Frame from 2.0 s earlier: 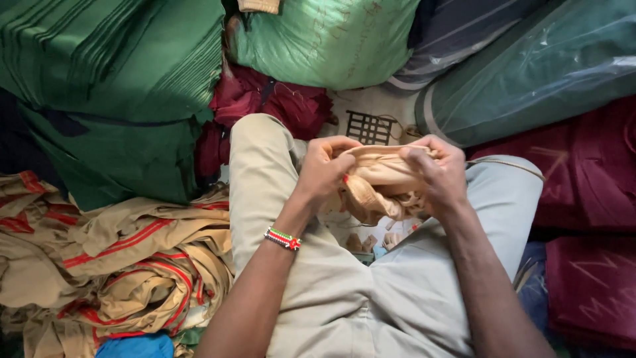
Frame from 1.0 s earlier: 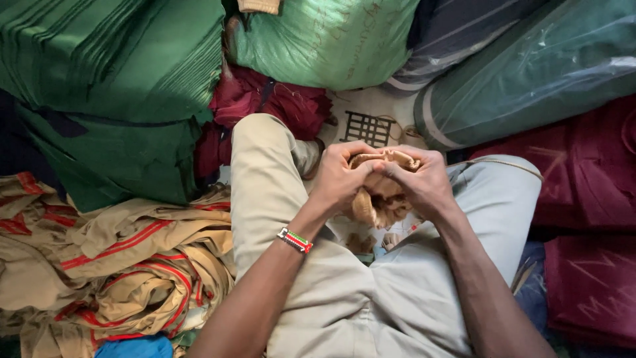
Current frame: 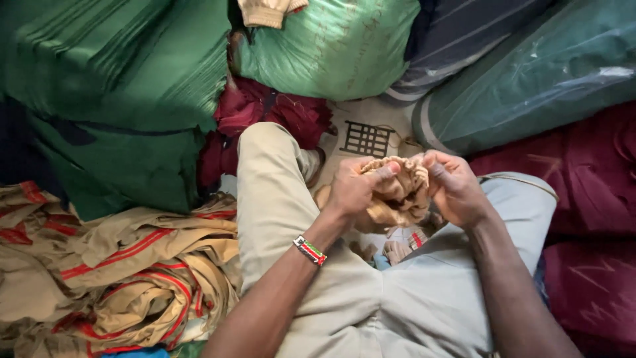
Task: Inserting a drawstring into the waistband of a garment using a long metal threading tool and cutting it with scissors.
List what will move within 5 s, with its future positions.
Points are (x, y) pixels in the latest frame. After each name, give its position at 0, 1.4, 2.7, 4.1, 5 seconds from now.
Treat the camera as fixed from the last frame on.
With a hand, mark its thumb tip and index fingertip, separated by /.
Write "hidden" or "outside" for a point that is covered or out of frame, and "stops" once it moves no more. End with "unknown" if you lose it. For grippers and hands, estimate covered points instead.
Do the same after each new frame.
left hand: (402, 169)/(393, 178) (390, 167)/(403, 157) (390, 156)/(390, 154) (379, 175)/(386, 159) (380, 168)/(382, 172)
right hand: (435, 152)/(420, 170) (401, 163)/(404, 152) (408, 162)/(412, 152) (389, 173)/(391, 160) (388, 166)/(383, 157)

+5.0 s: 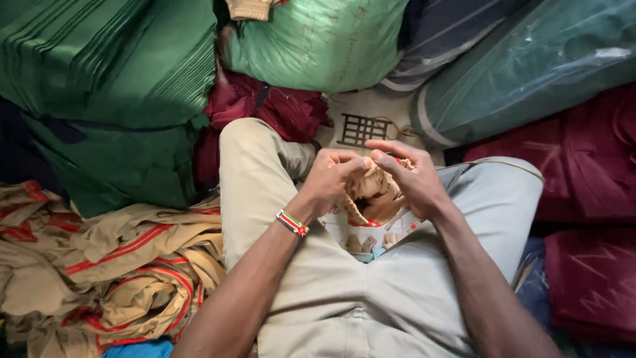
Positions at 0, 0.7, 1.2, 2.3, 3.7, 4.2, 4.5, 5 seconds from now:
beige track pants with red stripes: (375, 194) (374, 160) (377, 155) (356, 164) (370, 179) (369, 190) (383, 182) (366, 185)
long metal threading tool: hidden hidden hidden hidden (383, 147) (391, 144) (417, 141) (471, 138)
beige drawstring cord: (507, 163) (507, 163) (507, 163) (507, 163) (507, 163) (507, 163) (507, 163) (431, 153)
left hand: (366, 165)/(368, 170) (363, 148)/(353, 113) (397, 140)/(395, 135) (349, 127)/(360, 145) (382, 157)/(372, 159) (380, 158)/(371, 166) (381, 188)/(376, 195) (356, 174)/(347, 192)
right hand: (374, 163)/(369, 155) (386, 137)/(381, 144) (392, 123)/(368, 122) (373, 126)/(355, 143) (383, 136)/(366, 143) (381, 143)/(362, 157) (423, 124)/(416, 137) (494, 106)/(481, 124)

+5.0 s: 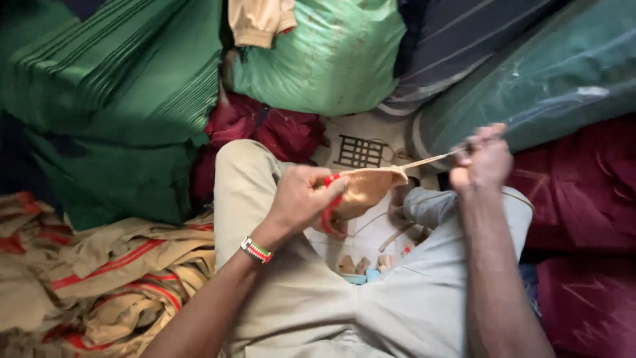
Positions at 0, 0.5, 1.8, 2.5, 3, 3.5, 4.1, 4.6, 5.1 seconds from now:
beige track pants with red stripes: (360, 193) (363, 173) (363, 189) (375, 182) (346, 151) (398, 198) (456, 214) (418, 197) (418, 197)
large black-handled scissors: (507, 290) (507, 290) (507, 290) (507, 290) (507, 290) (507, 290) (507, 290) (524, 272) (522, 296)
long metal threading tool: (463, 149) (455, 158) hidden hidden hidden hidden (490, 353) stops
beige drawstring cord: (422, 162) (402, 186) (364, 166) (332, 142) (292, 187) (329, 152) (518, 181) (526, 181) (483, 180)
left hand: (351, 182)/(342, 200) (333, 153)/(332, 170) (338, 171)/(354, 153) (315, 131)/(315, 124) (313, 122)/(318, 121) (308, 132)/(309, 133) (462, 147)/(464, 158) (431, 179)/(424, 199) (407, 186)/(401, 205)
right hand: (485, 119)/(472, 136) (481, 139)/(488, 134) (376, 186)/(391, 173) (419, 174)/(424, 174) (394, 172)/(401, 164) (496, 264)/(495, 227) (519, 205)/(528, 196) (492, 294)/(502, 298) (483, 307)/(499, 319)

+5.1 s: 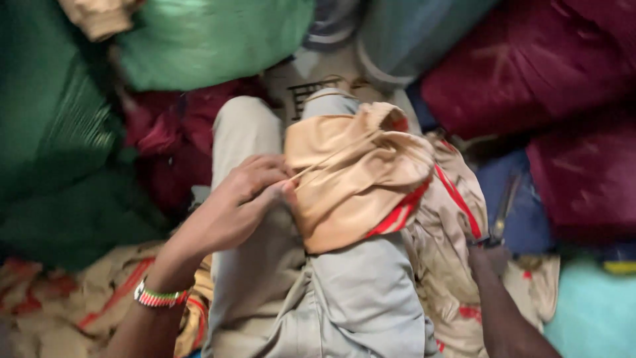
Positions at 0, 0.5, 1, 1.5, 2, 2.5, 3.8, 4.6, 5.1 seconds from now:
beige track pants with red stripes: (356, 177) (356, 177) (356, 177) (356, 177) (356, 177) (356, 177) (354, 166) (142, 89) hidden
large black-handled scissors: (500, 221) (510, 230) (442, 241) (258, 187) (451, 173) (449, 219) hidden hidden hidden
beige drawstring cord: (323, 162) (299, 168) (258, 156) (222, 167) (239, 160) hidden hidden hidden hidden
left hand: (287, 177)/(296, 196) (264, 189)/(268, 204) (216, 162)/(227, 171) (211, 172)/(223, 186) (233, 169)/(246, 180) (251, 168)/(259, 179) (414, 157)/(411, 141) (105, 87)/(114, 59) unknown
right hand: (470, 240)/(489, 246) (481, 253)/(495, 270) (485, 287)/(485, 286) (296, 250)/(326, 213) (438, 214)/(469, 209) (449, 234)/(467, 239) (257, 221)/(261, 217) (278, 243)/(272, 238) (259, 239)/(271, 236)

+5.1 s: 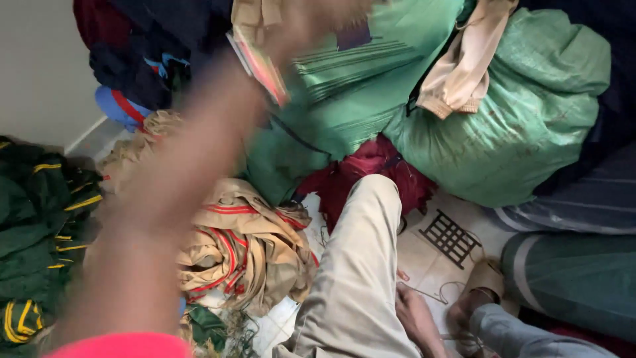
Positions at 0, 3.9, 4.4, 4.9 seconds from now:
beige track pants with red stripes: hidden (280, 210) (344, 144) outside

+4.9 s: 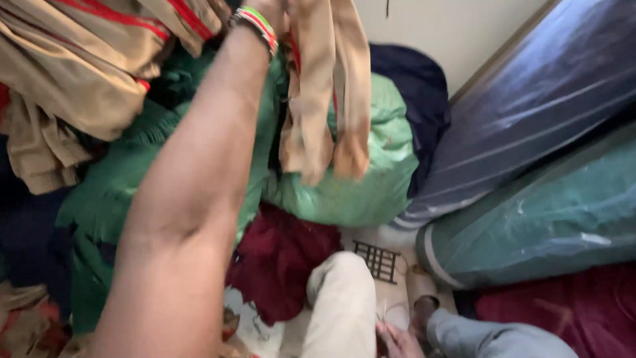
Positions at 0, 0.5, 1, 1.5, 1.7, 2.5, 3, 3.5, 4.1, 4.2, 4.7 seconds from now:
beige track pants with red stripes: (326, 85) (404, 189) stops
beige drawstring cord: hidden (483, 279) (457, 268) (425, 284) (423, 282) (432, 296) (431, 293) (433, 290) (427, 290) (427, 294) (447, 294)
left hand: (320, 55)/(321, 54) (448, 323)/(445, 312) (406, 297)/(406, 293) (416, 291)/(413, 283) (419, 287)/(420, 280) (427, 296)/(437, 307) (425, 297)/(435, 302) (428, 296)/(441, 300) (422, 298)/(431, 296) (420, 298)/(425, 286) (403, 294)/(407, 289)
right hand: (382, 327)/(376, 342) (469, 284)/(452, 288) (453, 279)/(444, 274) (429, 284)/(424, 278) (428, 285)/(423, 277) (432, 287)/(429, 285) (431, 289)/(426, 288) (438, 286)/(430, 286) (429, 288)/(427, 282) (427, 289)/(421, 287) (498, 298)/(493, 298)

